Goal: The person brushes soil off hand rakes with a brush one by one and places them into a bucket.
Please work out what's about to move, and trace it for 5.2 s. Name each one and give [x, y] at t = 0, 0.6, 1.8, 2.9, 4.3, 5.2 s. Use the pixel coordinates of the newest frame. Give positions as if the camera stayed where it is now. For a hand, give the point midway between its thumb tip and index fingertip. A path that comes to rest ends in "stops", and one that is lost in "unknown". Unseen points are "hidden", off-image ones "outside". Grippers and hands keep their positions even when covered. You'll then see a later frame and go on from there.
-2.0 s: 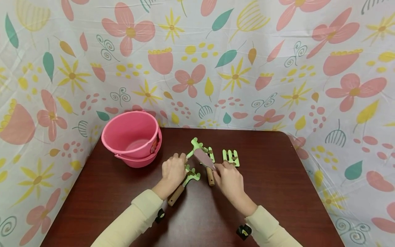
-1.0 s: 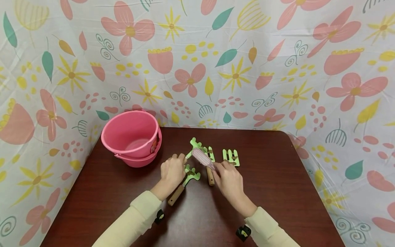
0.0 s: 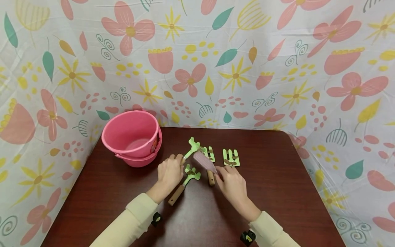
mauve cleaning brush: [207, 163] [212, 167] [219, 162] [220, 156] [210, 151] [220, 152]
green hand rake with wooden handle: [186, 156] [183, 155] [185, 156] [193, 160] [199, 162] [196, 161]
left hand: [188, 163] [186, 162] [188, 163] [200, 166] [207, 168] [204, 167]
right hand: [222, 171] [227, 175] [234, 169] [233, 163] [224, 158] [233, 159]

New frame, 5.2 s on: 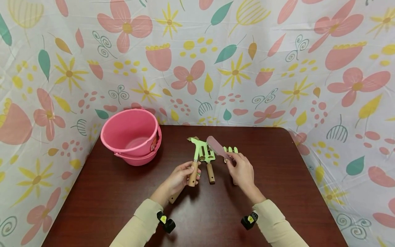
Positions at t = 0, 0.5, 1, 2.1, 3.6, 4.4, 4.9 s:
mauve cleaning brush: [220, 150] [222, 149] [219, 148] [206, 150] [215, 148] stops
left hand: [204, 165] [202, 166] [199, 165] [194, 164] stops
right hand: [233, 157] [236, 157] [233, 156] [222, 155] [231, 155] stops

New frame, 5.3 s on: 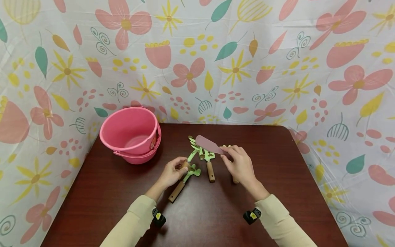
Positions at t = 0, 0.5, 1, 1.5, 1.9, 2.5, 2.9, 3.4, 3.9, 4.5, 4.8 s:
mauve cleaning brush: [211, 147] [210, 148] [215, 147] [212, 148] [213, 148] [217, 147] [221, 148] [224, 149] [228, 150] stops
green hand rake with wooden handle: [189, 158] [190, 159] [189, 158] [185, 157] [183, 157] [182, 155] [182, 154] [182, 152] [181, 150] [175, 140] [169, 136]
left hand: [194, 164] [195, 165] [194, 165] [189, 164] [188, 164] [186, 162] [186, 158] [186, 155] [183, 152] [175, 142] [168, 137]
right hand: [227, 152] [226, 153] [230, 153] [227, 153] [228, 153] [232, 154] [236, 154] [240, 155] [243, 157] stops

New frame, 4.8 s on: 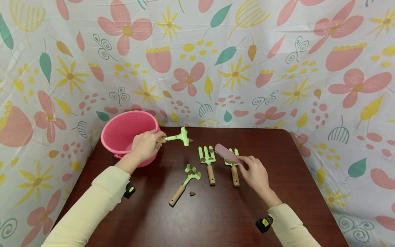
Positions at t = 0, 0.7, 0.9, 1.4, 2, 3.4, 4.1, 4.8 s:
green hand rake with wooden handle: [169, 139] [153, 128] [147, 126] [133, 124] [126, 128] [129, 142] [130, 147] [121, 149]
left hand: [168, 140] [153, 131] [147, 129] [132, 127] [126, 130] [130, 140] [131, 145] [126, 136]

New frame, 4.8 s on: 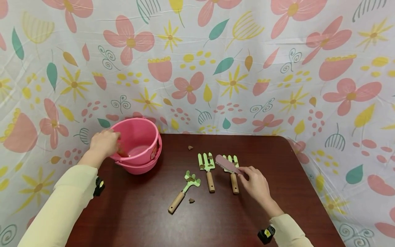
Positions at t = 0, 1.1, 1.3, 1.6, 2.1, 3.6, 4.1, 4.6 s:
left hand: [127, 142] [153, 145] [158, 148] [168, 155] [175, 173] [187, 195] stops

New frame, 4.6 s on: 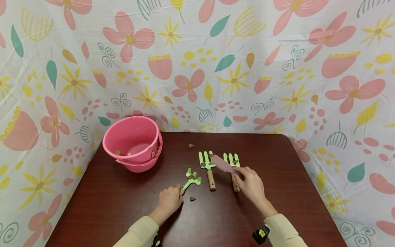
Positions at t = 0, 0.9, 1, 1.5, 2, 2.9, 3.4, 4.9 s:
mauve cleaning brush: [225, 166] [222, 167] [221, 167] [211, 166] [204, 166] [203, 164] stops
green hand rake with wooden handle: [185, 187] [182, 186] [182, 184] [185, 178] [189, 173] [192, 174] [190, 172] [189, 171]
left hand: [186, 195] [185, 190] [184, 189] [186, 185] [191, 181] [193, 180] [191, 179] [191, 178]
right hand: [240, 172] [236, 172] [235, 172] [226, 172] [220, 172] [216, 169] stops

